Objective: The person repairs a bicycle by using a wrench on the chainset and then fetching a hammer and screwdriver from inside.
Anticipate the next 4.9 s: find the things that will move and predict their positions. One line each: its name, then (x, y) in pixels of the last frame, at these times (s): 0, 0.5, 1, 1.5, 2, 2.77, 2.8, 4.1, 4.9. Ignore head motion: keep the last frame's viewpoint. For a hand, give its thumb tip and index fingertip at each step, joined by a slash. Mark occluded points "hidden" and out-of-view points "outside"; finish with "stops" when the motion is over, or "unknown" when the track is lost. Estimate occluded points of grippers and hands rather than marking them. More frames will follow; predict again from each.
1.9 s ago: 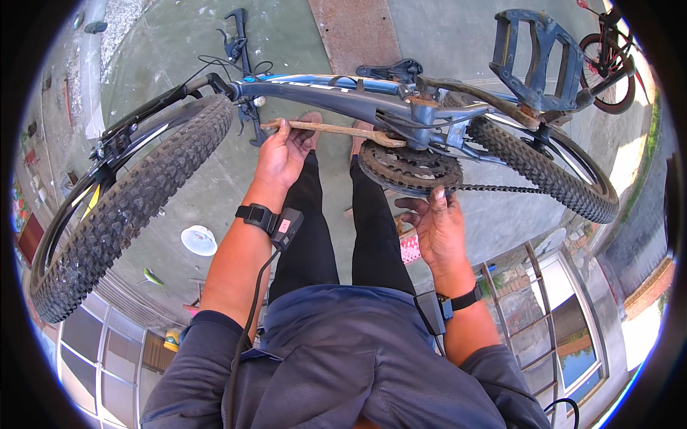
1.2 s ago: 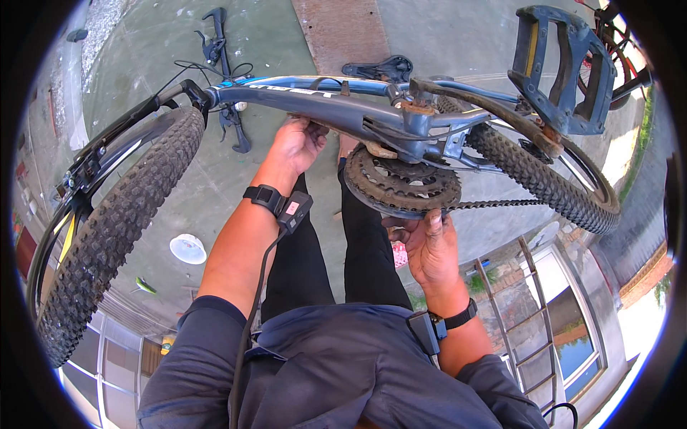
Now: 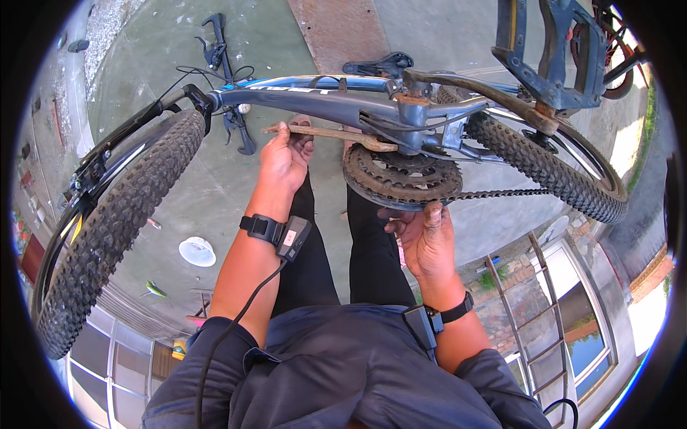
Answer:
large rusty open-end wrench: (333, 134) (299, 159) (304, 186) (285, 213) (322, 240) (317, 225) (317, 226) (360, 265) (368, 271)
left hand: (281, 124)/(295, 123) (228, 168)/(242, 161) (243, 211)/(251, 189) (227, 236)/(232, 197) (249, 231)/(267, 192) (330, 250)/(333, 211) (330, 250)/(333, 211) (361, 289)/(345, 276) (354, 289)/(350, 269)
right hand: (438, 206)/(412, 185) (429, 197)/(411, 178) (427, 194)/(410, 177) (447, 188)/(416, 174) (443, 251)/(418, 236) (368, 289)/(357, 269) (367, 289)/(356, 269) (396, 291)/(386, 236) (420, 270)/(405, 247)

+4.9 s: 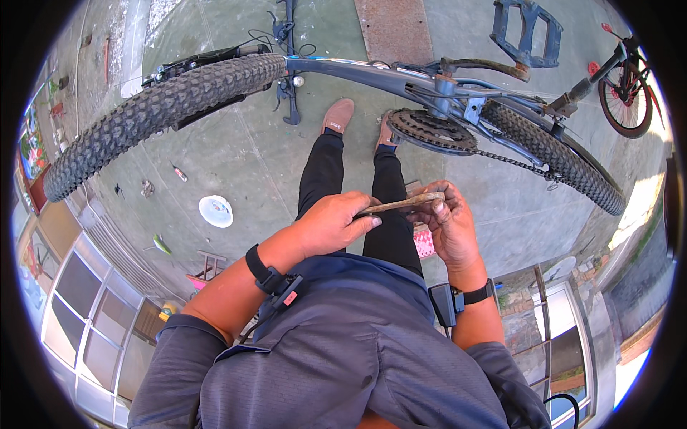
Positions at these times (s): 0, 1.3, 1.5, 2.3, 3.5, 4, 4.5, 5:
large rusty open-end wrench: (393, 205) (379, 191) (388, 193) (437, 200) (462, 209) (454, 207) stops
left hand: (377, 222)/(376, 208) (377, 215)/(363, 211) (387, 221)/(374, 217) (405, 173)/(395, 157) (387, 126)/(384, 116) (430, 75)/(414, 57) (439, 77)/(423, 60) (416, 66)/(401, 51)
right hand: (438, 199)/(427, 189) (447, 196)/(436, 177) (443, 210)/(432, 179) (462, 206)/(453, 201) (492, 209)/(484, 207) (486, 207)/(479, 204) (490, 203)/(482, 200) (491, 203)/(483, 199)

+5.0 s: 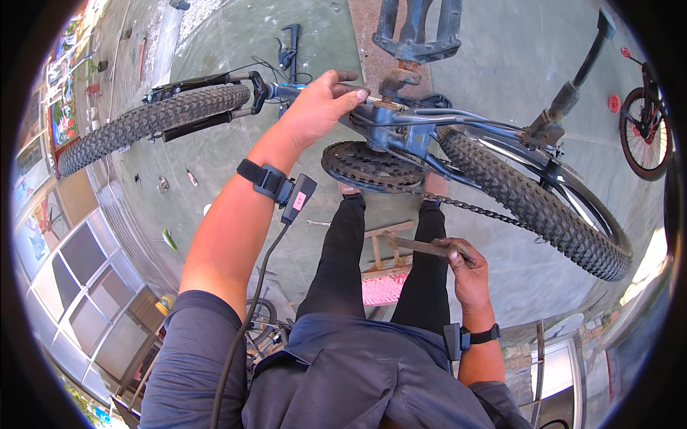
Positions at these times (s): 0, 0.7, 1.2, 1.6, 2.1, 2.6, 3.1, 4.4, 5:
large rusty open-end wrench: (423, 247) (409, 254) (388, 232) (391, 196) (401, 163) stops
left hand: (361, 94)/(356, 79) (358, 289)/(359, 261) (367, 263)/(358, 250) (389, 225)/(377, 213) (378, 255)/(375, 230) (476, 296)/(478, 269) (581, 304)/(584, 284) (620, 318)/(622, 308) (614, 328)/(615, 323)
right hand: (450, 252)/(443, 247) (452, 243)/(436, 243) (441, 253)/(436, 247) (468, 265)/(464, 257) (473, 288)/(469, 277) (504, 320)/(498, 311) (522, 347)/(517, 341) (560, 356)/(556, 352) (569, 352)/(566, 347)

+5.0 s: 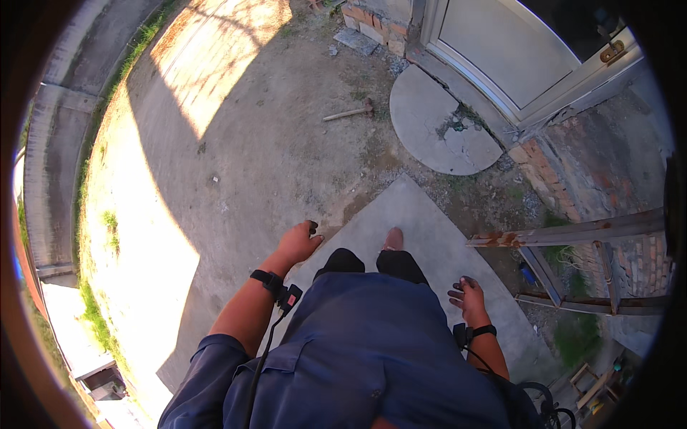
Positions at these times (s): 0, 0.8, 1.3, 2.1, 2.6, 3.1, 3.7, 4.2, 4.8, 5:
wooden-handled hammer: (350, 113) (358, 111) (356, 109) (441, 222) (496, 312) (505, 388) (487, 427) outside outside outside
left hand: (321, 237)/(314, 228) (348, 125)/(353, 121) (340, 109)/(348, 108) (426, 213)/(425, 199) (487, 304)/(493, 293) (500, 382)/(504, 375) (483, 425)/(486, 422) outside outside outside
right hand: (464, 279)/(462, 278) (398, 258)/(399, 267) (377, 274)/(376, 282) (365, 352)/(363, 348) (366, 402)/(363, 397) (372, 424)/(369, 418) outside outside outside outside

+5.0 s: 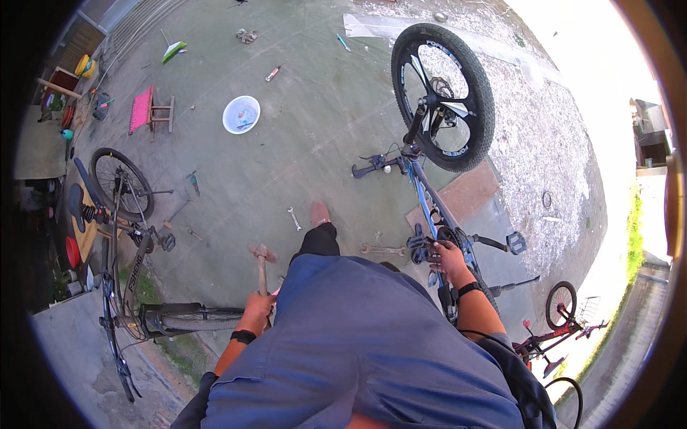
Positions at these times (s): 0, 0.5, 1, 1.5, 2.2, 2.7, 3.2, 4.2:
wooden-handled hammer: (262, 275) (219, 178) (221, 126) (196, 57) (185, 34) outside outside outside
left hand: (277, 299)/(270, 298) (231, 198)/(225, 200) (231, 136)/(229, 142) (203, 59)/(202, 66) (192, 29)/(193, 32) outside outside outside
right hand: (434, 244)/(432, 244) (394, 145)/(394, 150) (356, 33)/(358, 40) outside outside outside outside outside

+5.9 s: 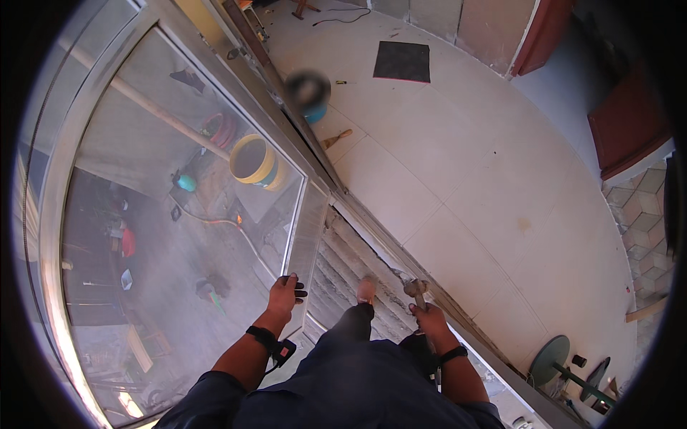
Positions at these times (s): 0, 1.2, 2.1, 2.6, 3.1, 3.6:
wooden-handled hammer: (421, 302) (494, 260) (494, 208) (496, 197) (498, 199) (483, 233)
metal-framed screen door: (177, 225) (495, 361) stops
left hand: (293, 274)/(298, 280) (406, 123)/(401, 139) (422, 66)/(418, 75) (421, 65)/(416, 74) (429, 62)/(424, 71) (457, 67)/(450, 76)
right hand: (412, 307)/(417, 314) (489, 252)/(484, 266) (493, 195)/(479, 213) (494, 183)/(480, 201) (497, 184)/(479, 202) (485, 216)/(462, 229)

